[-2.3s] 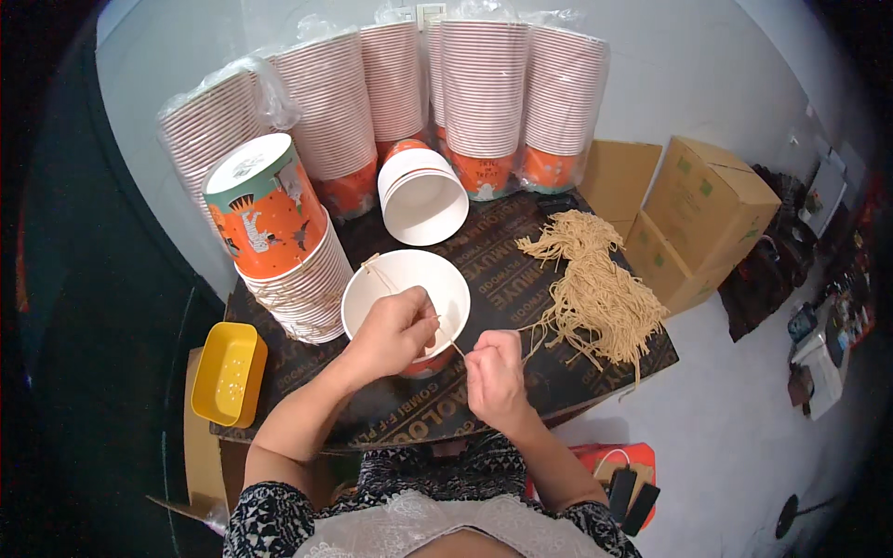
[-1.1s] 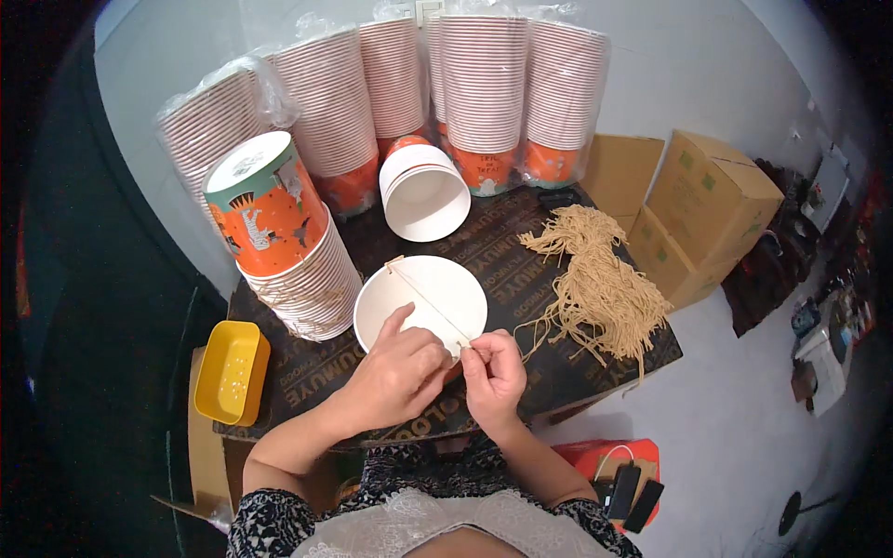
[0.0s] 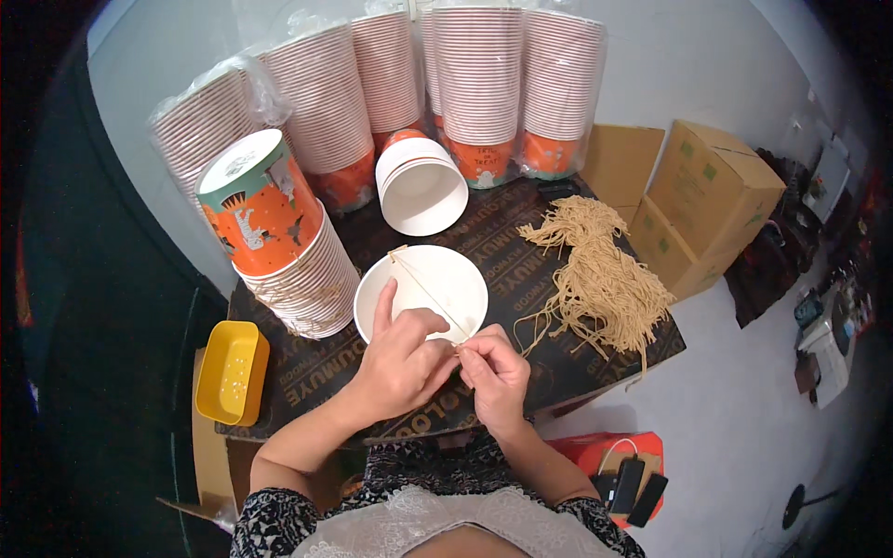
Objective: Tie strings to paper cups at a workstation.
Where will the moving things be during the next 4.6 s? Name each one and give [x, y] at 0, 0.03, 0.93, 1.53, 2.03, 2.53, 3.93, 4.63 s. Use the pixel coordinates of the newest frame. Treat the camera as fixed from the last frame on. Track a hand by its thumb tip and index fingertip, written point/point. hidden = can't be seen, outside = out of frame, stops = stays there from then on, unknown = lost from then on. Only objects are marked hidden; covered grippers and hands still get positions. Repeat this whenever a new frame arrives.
orange printed paper cup: [421, 301] [421, 302] [443, 302] [226, 340] [197, 159] [224, 160] [248, 203] [248, 203]
tan twine string: [433, 300] [432, 300] [445, 358] [206, 462] hidden hidden hidden hidden
left hand: [453, 360]/[442, 350] [451, 360]/[442, 351] [390, 296]/[372, 305] [166, 340]/[161, 330] [266, 136]/[258, 135] [309, 141]/[302, 140] [405, 172]/[408, 163] [392, 186]/[394, 173]
right hand: [464, 349]/[460, 353] [463, 349]/[460, 353] [461, 364]/[468, 365] [495, 372]/[487, 363] [496, 372]/[484, 374] [483, 378]/[475, 377] [475, 386]/[467, 384] [474, 381]/[468, 380]

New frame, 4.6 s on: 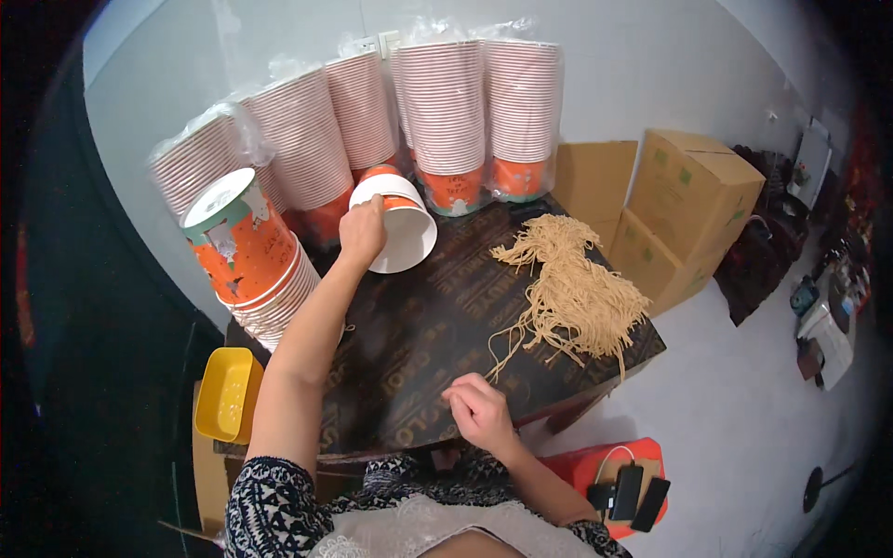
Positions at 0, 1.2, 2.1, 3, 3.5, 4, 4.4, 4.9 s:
orange printed paper cup: [399, 234] [419, 315] [390, 347] [391, 342] [395, 343] [392, 343] [391, 331] [379, 335]
left hand: [372, 219]/[373, 207] [367, 291]/[368, 300] [392, 357]/[387, 331] [399, 386]/[392, 380] [405, 393]/[395, 385] [381, 393]/[373, 390] [209, 387]/[208, 388] [212, 379]/[208, 384]
right hand: [454, 395]/[448, 395] [485, 381]/[482, 356] [435, 383]/[437, 377] [418, 391]/[416, 378] [411, 399]/[408, 386] [412, 399]/[412, 391] [406, 390]/[398, 381] [494, 350]/[495, 342]

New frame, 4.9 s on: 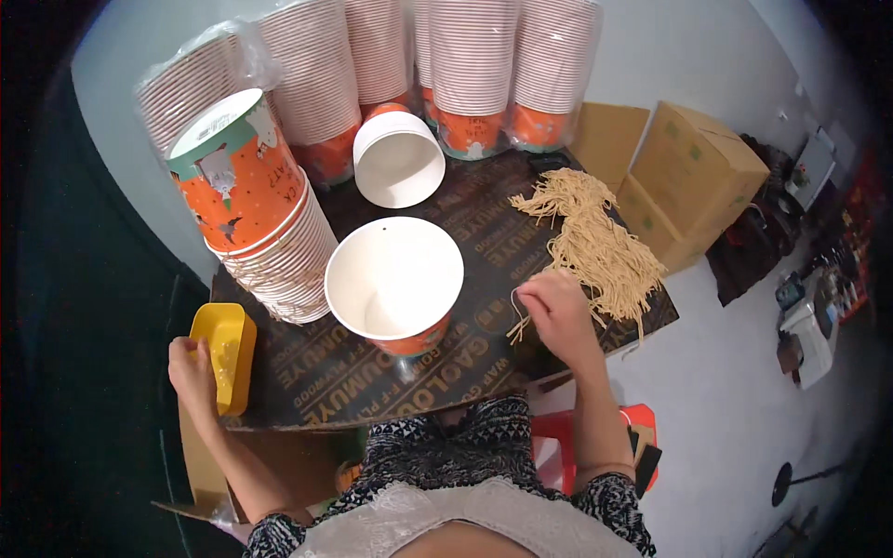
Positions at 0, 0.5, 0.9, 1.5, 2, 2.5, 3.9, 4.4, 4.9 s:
tan twine string: hidden hidden hidden [530, 301] [529, 328] [531, 342] [517, 319] stops
left hand: [198, 342]/[193, 347] [238, 332]/[235, 331] [275, 342]/[264, 321] [352, 344]/[351, 309] [375, 342]/[376, 324] [374, 343]/[375, 325] [391, 343]/[387, 331] [407, 318]/[410, 301] [417, 316]/[421, 304]
right hand: [519, 305]/[521, 297] [529, 305]/[524, 303] [514, 321]/[513, 318] [495, 312]/[497, 307] [518, 293]/[518, 291] [532, 344]/[533, 337] [464, 347]/[474, 326] [457, 345]/[464, 322] [445, 335]/[448, 325]

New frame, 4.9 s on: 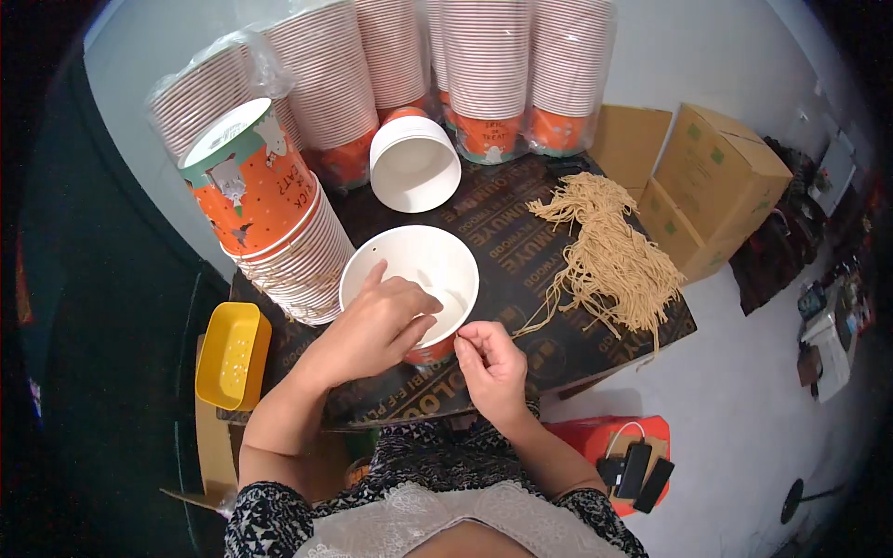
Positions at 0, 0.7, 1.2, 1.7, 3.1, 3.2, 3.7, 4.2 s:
tan twine string: [525, 331] [525, 330] [525, 328] [526, 329] [523, 332] [524, 330] [478, 303] [474, 299]
left hand: [426, 323]/[431, 311] [439, 326]/[453, 320] [440, 333]/[454, 328] [440, 326]/[442, 326] [462, 328]/[443, 335] [465, 324]/[448, 329] [470, 320]/[464, 316] [465, 315]/[457, 310]
right hand: [455, 341]/[459, 332] [467, 343]/[467, 334] [458, 336]/[462, 334] [459, 338]/[464, 336] [454, 339]/[457, 334] [460, 334]/[461, 325] [493, 322]/[485, 317] [474, 315]/[478, 304]

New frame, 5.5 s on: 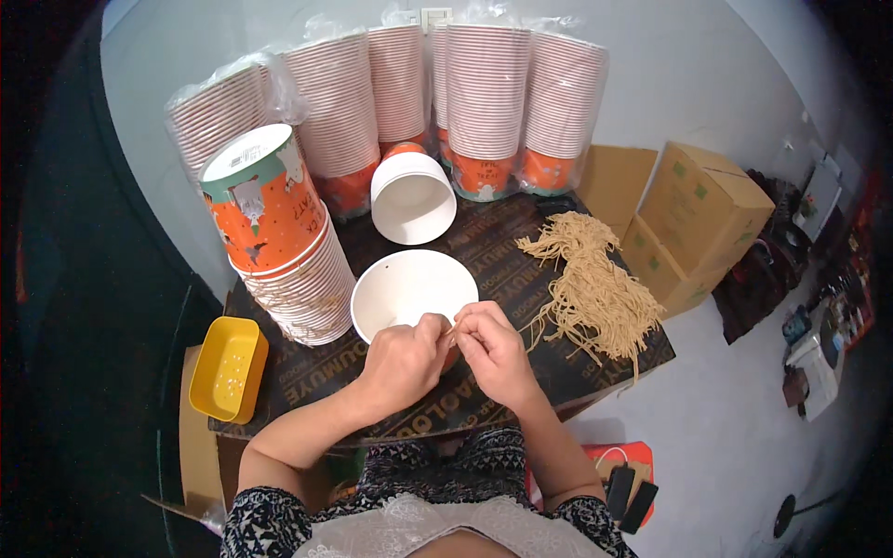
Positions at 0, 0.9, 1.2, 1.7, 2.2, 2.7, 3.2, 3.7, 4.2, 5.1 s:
orange printed paper cup: [414, 307] [414, 307] [414, 307] [414, 307] [414, 307] [414, 307] [414, 307] [414, 307] [414, 307] [439, 328]
tan twine string: [453, 332] [460, 339] [465, 338] [461, 347] [468, 350] [462, 348] [464, 346] [463, 347] [467, 349] [510, 349]
left hand: [447, 340]/[436, 329] [447, 336]/[440, 326] [450, 338]/[441, 328] [442, 328]/[434, 323] [441, 345]/[435, 338] [452, 347]/[448, 339] [457, 338]/[451, 327] [459, 360]/[455, 337] [450, 355]/[452, 345] [415, 348]/[433, 335]
right hand: [464, 338]/[457, 330] [460, 359]/[466, 355] [473, 353]/[476, 343] [467, 366]/[471, 363] [487, 348]/[488, 352] [467, 342]/[468, 342] [468, 348]/[462, 348] [469, 345]/[461, 347] [473, 357]/[473, 348] [534, 346]/[528, 345]

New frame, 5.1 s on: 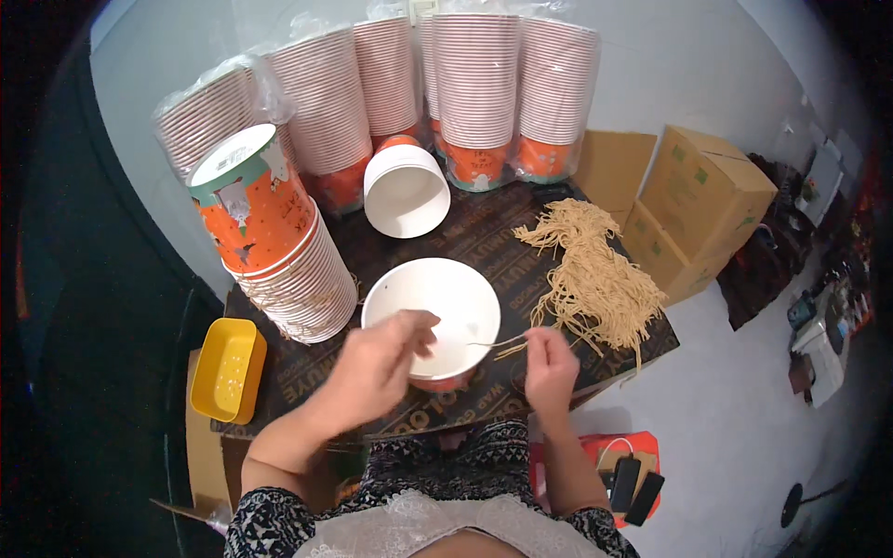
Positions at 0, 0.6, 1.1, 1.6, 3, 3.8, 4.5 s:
orange printed paper cup: [431, 322] [426, 317] [417, 304] stops
tan twine string: [508, 342] [508, 284] [473, 303] [476, 300] [482, 301] [483, 298] [464, 291]
left hand: [408, 344]/[426, 330] [422, 377]/[423, 368] [469, 397]/[466, 373] [461, 397]/[463, 379] [420, 395]/[416, 404] [387, 354]/[385, 360] [432, 351]/[434, 353]
right hand: [533, 338]/[527, 337] [558, 298]/[548, 285] [537, 320]/[526, 311] [539, 317]/[530, 310] [456, 387]/[466, 389] [449, 360]/[456, 370] [445, 355]/[451, 359]

